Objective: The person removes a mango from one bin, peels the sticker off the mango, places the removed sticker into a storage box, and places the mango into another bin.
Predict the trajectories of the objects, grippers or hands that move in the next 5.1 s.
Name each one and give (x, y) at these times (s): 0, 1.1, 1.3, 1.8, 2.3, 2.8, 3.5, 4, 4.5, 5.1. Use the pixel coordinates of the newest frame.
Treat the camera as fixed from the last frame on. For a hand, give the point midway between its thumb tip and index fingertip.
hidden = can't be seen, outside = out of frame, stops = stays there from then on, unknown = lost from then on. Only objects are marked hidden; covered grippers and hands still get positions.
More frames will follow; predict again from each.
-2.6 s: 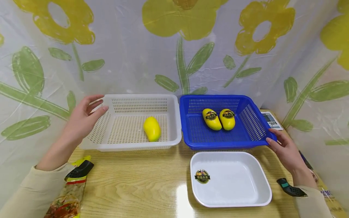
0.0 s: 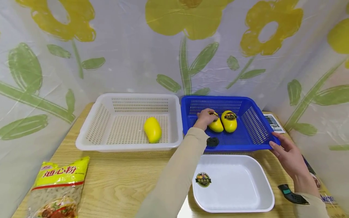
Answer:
yellow mango: (215, 122) (215, 122) (215, 122) (216, 122) (215, 122) (211, 122) (211, 122) (214, 121) (217, 115) (205, 115)
round black and gold sticker: (215, 116) (214, 116) (214, 116) (215, 116) (215, 117) (212, 116) (212, 116) (214, 114) (217, 108) (202, 109)
left hand: (211, 114) (209, 116) (210, 116) (211, 116) (211, 117) (207, 116) (208, 117) (212, 115) (215, 109) (202, 109)

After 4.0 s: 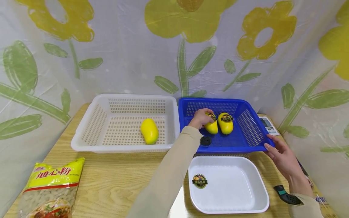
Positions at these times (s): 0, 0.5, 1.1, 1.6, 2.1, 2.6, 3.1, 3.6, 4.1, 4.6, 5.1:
yellow mango: (210, 123) (214, 117) (202, 116) (187, 144) (163, 179) (159, 183) (160, 183) (160, 182) stops
round black and gold sticker: (211, 116) (213, 110) (199, 111) (185, 140) (161, 175) (159, 178) (160, 178) (160, 177) (160, 176) stops
left hand: (209, 117) (212, 110) (199, 111) (185, 142) (164, 176) (161, 179) (161, 178) (161, 177) (161, 176) (159, 174) (159, 173)

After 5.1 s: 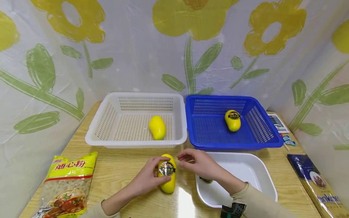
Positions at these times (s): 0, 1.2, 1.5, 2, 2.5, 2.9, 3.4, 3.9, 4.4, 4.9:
round black and gold sticker: (166, 169) (168, 167) (168, 167) (167, 167) (169, 167) (176, 157) (195, 156) (213, 159) (224, 170) (223, 176)
right hand: (174, 159) (168, 162) (169, 161) (166, 164) (167, 164) (173, 156) (190, 154) (209, 157) (219, 167) (218, 173)

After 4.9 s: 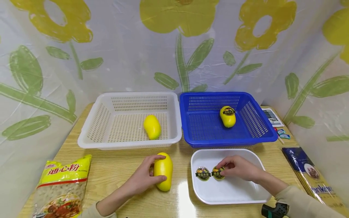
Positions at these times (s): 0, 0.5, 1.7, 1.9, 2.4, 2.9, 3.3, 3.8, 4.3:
left hand: (163, 166) (162, 166) (162, 164) (162, 163) (133, 148) (82, 127) (83, 136) stops
right hand: (214, 170) (214, 172) (196, 154) (187, 153) (174, 157) (171, 158) (169, 158) (162, 160) (151, 168)

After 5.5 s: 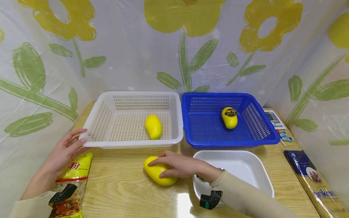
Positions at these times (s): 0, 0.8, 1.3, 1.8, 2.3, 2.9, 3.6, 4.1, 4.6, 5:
yellow mango: (160, 171) (190, 158) (184, 129) (168, 119) (161, 119) (157, 120) (155, 120) (156, 123) stops
yellow mango with green tip: (154, 127) (154, 127) (154, 127) (154, 127) (154, 127) (146, 127) (139, 127) stops
right hand: (151, 169) (184, 154) (180, 123) (160, 113) (152, 114) (149, 114) (149, 113) (149, 118) (147, 115) (161, 110)

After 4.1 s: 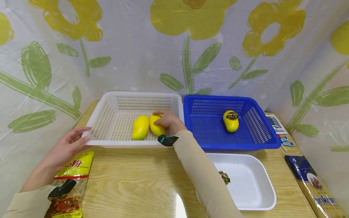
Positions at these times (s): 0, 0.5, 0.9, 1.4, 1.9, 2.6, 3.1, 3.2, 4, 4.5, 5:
left hand: (89, 134) (89, 134) (89, 134) (89, 134) (90, 134) (87, 125) (121, 97) (135, 96) (214, 108) (226, 112) (225, 114)
right hand: (150, 119) (149, 116) (163, 111) (228, 133) (272, 140) (266, 136) stops

